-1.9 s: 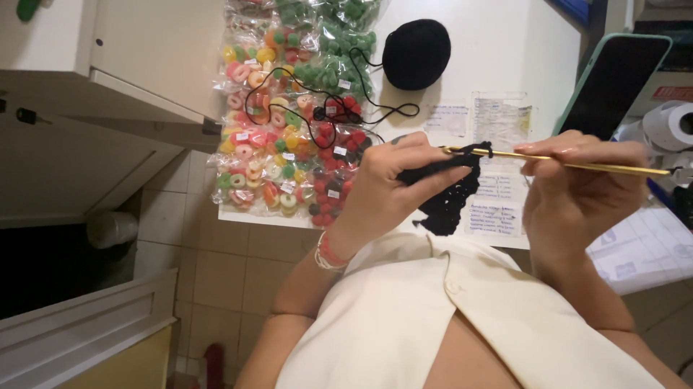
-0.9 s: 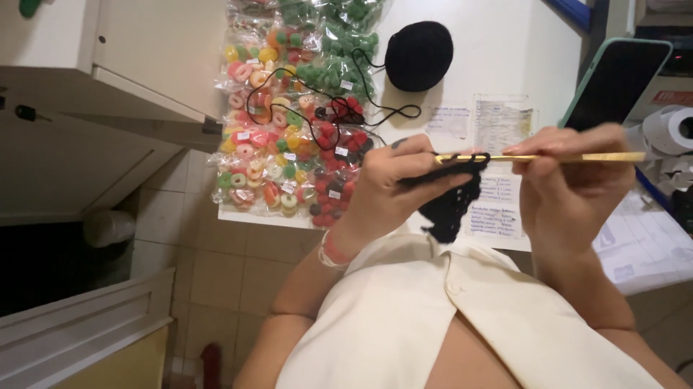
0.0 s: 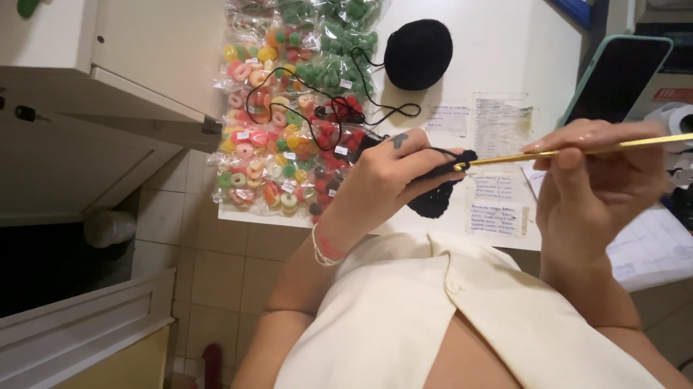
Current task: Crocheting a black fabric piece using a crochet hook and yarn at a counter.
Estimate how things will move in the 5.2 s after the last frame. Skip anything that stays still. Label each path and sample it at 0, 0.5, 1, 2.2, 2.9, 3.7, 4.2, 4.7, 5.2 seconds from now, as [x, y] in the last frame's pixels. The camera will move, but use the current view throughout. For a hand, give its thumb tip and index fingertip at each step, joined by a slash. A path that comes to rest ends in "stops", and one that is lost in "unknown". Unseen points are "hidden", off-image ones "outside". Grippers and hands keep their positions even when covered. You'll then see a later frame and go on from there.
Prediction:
gold crochet hook: [576, 151] [538, 202] [522, 164] [508, 158] [537, 137] [574, 186] [497, 219] [461, 159] [554, 130]
black crocheted fabric piece: [435, 187] [438, 180] [451, 179] [441, 174] [420, 229] [432, 188] [431, 173] [430, 149] [425, 155]
left hand: [455, 173]/[453, 155] [456, 157]/[443, 145] [457, 167]/[464, 139] [452, 161]/[451, 129] [436, 228]/[441, 213] [449, 175]/[440, 166] [449, 155]/[429, 150] [440, 142]/[437, 134] [428, 144]/[430, 126]
right hand: [563, 147]/[579, 143] [523, 200]/[543, 199] [516, 159]/[540, 161] [496, 164]/[518, 159] [544, 127]/[542, 127] [558, 185]/[577, 178] [478, 218]/[489, 221] [457, 169]/[452, 173] [540, 126]/[552, 125]

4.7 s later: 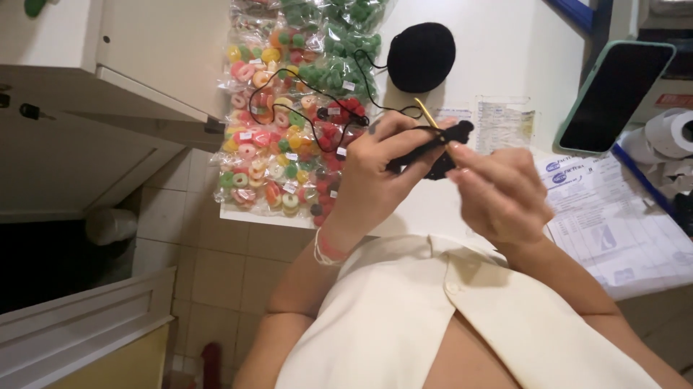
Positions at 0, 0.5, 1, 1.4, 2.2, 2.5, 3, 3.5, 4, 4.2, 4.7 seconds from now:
gold crochet hook: [466, 162] [560, 135] [468, 189] [495, 150] [514, 135] [491, 154] [527, 152] [575, 180] [495, 200] [540, 177] [553, 164]
black crocheted fabric piece: [435, 152] [430, 157] [426, 151] [442, 161] [437, 216] [456, 197] [459, 191] [452, 186] [453, 192] [466, 190] [448, 178]
left hand: [445, 145]/[442, 137] [433, 147]/[435, 129] [427, 128]/[422, 120] [444, 149]/[445, 124] [446, 204]/[450, 196] [468, 177]/[442, 176] [448, 174]/[450, 155] [446, 167]/[445, 153] [455, 171]/[451, 158] [454, 174]/[450, 157] [445, 161]/[445, 148]
right hand: [462, 172]/[457, 176] [546, 130]/[558, 129] [462, 179]/[463, 188] [491, 155]/[512, 152] [524, 126]/[524, 126] [483, 154]/[506, 148] [510, 151]/[535, 150] [546, 171]/[582, 171] [480, 192]/[497, 199] [521, 178]/[548, 172] [537, 164]/[564, 158]

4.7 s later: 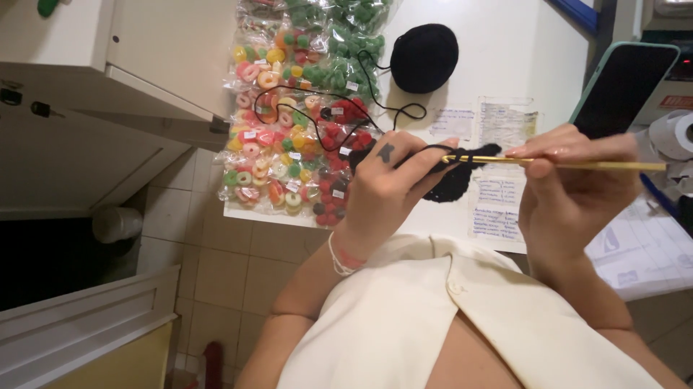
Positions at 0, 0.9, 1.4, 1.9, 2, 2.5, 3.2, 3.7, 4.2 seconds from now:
gold crochet hook: [552, 162] [536, 141] [568, 141] [533, 212] [509, 218] [569, 156] [489, 177] [535, 127] [497, 148]
black crocheted fabric piece: [448, 176] [436, 240] [452, 195] [451, 183] [449, 179] [456, 186] [451, 170] [440, 235] [457, 199]
left hand: [446, 159]/[446, 146] [436, 222]/[443, 212] [458, 188]/[452, 170] [456, 168]/[444, 156] [454, 166]/[443, 157] [452, 171]/[454, 151] [448, 159]/[449, 133] [438, 213]/[449, 203] [461, 177]/[450, 169]
right hand: [536, 162]/[563, 157] [532, 143]/[539, 129] [553, 137]/[574, 132] [510, 200]/[543, 209] [489, 198]/[504, 208] [551, 154]/[582, 147] [478, 176]/[496, 175] [536, 123]/[536, 113] [492, 144]/[500, 146]

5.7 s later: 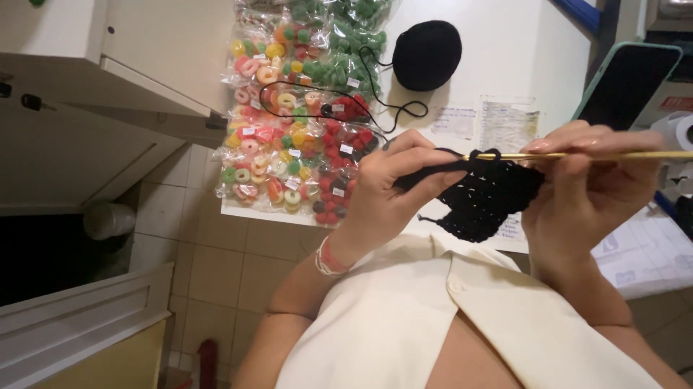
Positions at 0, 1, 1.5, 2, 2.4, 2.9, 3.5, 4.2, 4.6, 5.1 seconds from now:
gold crochet hook: [577, 156] [541, 146] [538, 127] [504, 149] [486, 130] [491, 172] [544, 166] [484, 193] [514, 142] [507, 139]
black crocheted fabric piece: [481, 194] [469, 207] [450, 232] [466, 200] [434, 192] [411, 184] [450, 206] [430, 202] [443, 220] [441, 208]
left hand: [456, 177]/[458, 160] [456, 180]/[460, 163] [453, 202]/[462, 188] [433, 185]/[448, 173] [407, 188]/[398, 180] [389, 165]/[386, 145] [412, 181]/[419, 164] [417, 182]/[418, 157] [411, 211]/[416, 192] [413, 187]/[408, 169]
right hand: [574, 156]/[588, 151] [533, 155]/[543, 145] [543, 121]/[535, 118] [501, 141]/[497, 144] [487, 125]/[491, 123] [497, 160]/[513, 172] [570, 156]/[590, 143] [468, 193]/[486, 181] [530, 131]/[523, 129] [525, 127]/[520, 132]

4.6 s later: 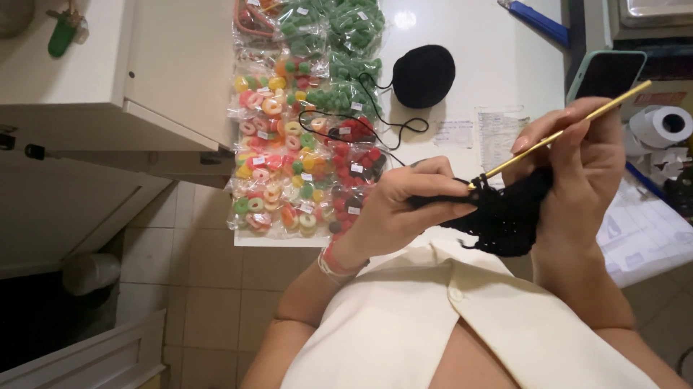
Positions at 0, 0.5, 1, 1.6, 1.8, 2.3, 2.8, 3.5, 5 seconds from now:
gold crochet hook: [559, 134] [549, 133] [566, 178] [549, 168] [572, 145] [567, 178] [546, 185] [547, 148] [550, 178]
black crocheted fabric piece: [500, 214] [494, 204] [479, 197] [478, 191] [485, 191] [483, 195] [475, 194] [480, 216] [470, 206]
left hand: [464, 210]/[472, 191] [462, 187]/[455, 171] [454, 171]/[439, 161] [454, 177]/[452, 166] [447, 173]/[449, 159] [448, 173]/[449, 160] [451, 158]/[447, 143] [451, 201]/[459, 187] [434, 182]/[430, 173]
right hand: [577, 122]/[562, 122] [567, 120]/[558, 126] [554, 174]/[575, 170] [545, 163]/[564, 163] [579, 138]/[585, 136] [573, 169]/[598, 171] [543, 181]/[556, 176] [558, 145]/[555, 141] [547, 174]/[565, 174]

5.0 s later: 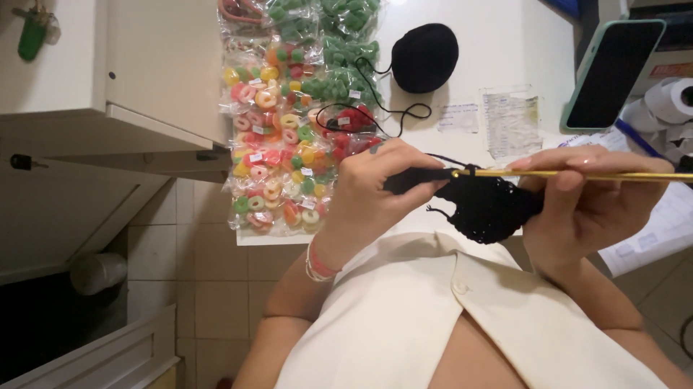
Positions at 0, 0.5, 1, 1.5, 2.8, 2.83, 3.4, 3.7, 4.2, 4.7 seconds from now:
gold crochet hook: [574, 174] [504, 195] [580, 144] [529, 195] [504, 163] [504, 164] [575, 155] [578, 194] [608, 193] [594, 175]
black crocheted fabric piece: [484, 205] [470, 193] [504, 201] [481, 185] [478, 219] [477, 221] [484, 198] [483, 195] [526, 203] [508, 195]
left hand: [444, 180]/[439, 170] [459, 175]/[456, 160] [458, 175]/[462, 164] [457, 157]/[465, 140] [446, 238]/[462, 204] [439, 238]/[457, 205] [444, 181]/[448, 169] [454, 179]/[458, 162] [494, 187]/[499, 177] [480, 159]/[473, 141]
right hand: [571, 171]/[590, 168] [494, 193]/[516, 199] [590, 132]/[592, 138] [522, 191]/[536, 188] [508, 146]/[503, 163] [506, 146]/[501, 165] [581, 148]/[585, 146] [556, 193]/[584, 187] [616, 205]/[638, 179] [598, 174]/[629, 169]

